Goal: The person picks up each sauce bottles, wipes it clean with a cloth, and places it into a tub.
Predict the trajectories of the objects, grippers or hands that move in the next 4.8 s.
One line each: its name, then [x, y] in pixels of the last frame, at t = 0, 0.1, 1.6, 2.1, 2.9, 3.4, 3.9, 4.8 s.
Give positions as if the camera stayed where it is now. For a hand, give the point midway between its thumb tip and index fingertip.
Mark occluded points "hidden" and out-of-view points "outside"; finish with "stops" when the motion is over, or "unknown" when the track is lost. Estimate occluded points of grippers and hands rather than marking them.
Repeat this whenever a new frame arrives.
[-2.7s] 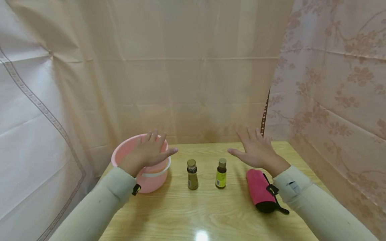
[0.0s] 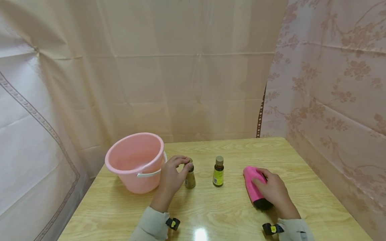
brown sauce jar with gold cap: [190, 175] [190, 175] [192, 179] [192, 181] [192, 180] [193, 180] [194, 181] [196, 182]
pink cloth with black edge: [256, 187] [256, 188] [258, 188] [259, 189] [244, 195] [233, 195] [228, 194] [220, 190]
left hand: [192, 162] [192, 162] [194, 167] [194, 168] [194, 168] [194, 168] [196, 169] [197, 170]
right hand: [255, 173] [254, 173] [257, 176] [257, 177] [241, 181] [231, 182] [227, 180] [219, 175]

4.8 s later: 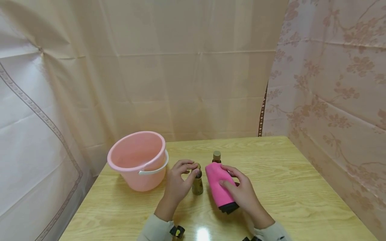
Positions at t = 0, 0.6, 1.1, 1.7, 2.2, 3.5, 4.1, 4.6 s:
pink cloth with black edge: [221, 187] [218, 189] [218, 191] [217, 193] [216, 196] [218, 200] [218, 198] [217, 192]
right hand: [221, 173] [218, 174] [217, 176] [215, 179] [214, 182] [211, 187] [212, 184] [212, 184]

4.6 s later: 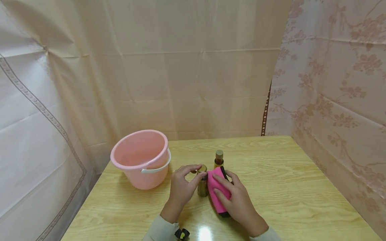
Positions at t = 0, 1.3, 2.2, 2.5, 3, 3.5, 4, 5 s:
pink cloth with black edge: [220, 191] [219, 197] [220, 201] [220, 199] [220, 195] [220, 192] [219, 191] [219, 198]

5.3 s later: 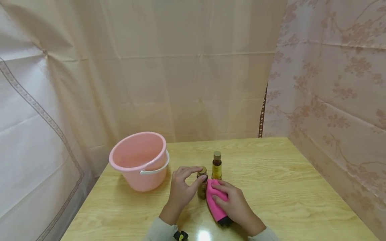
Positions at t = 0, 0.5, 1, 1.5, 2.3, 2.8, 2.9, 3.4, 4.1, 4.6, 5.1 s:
pink cloth with black edge: [218, 202] [219, 202] [218, 197] [218, 193] [218, 195] [218, 199] [219, 200] [220, 202] [219, 196] stops

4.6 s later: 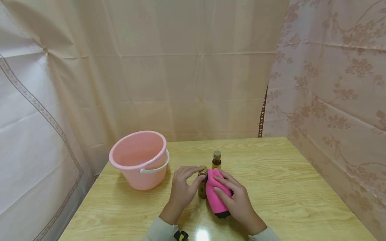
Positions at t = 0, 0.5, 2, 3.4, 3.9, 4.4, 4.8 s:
pink cloth with black edge: [218, 193] [218, 194] [219, 198] [219, 195] [219, 200] [220, 201] [219, 198]

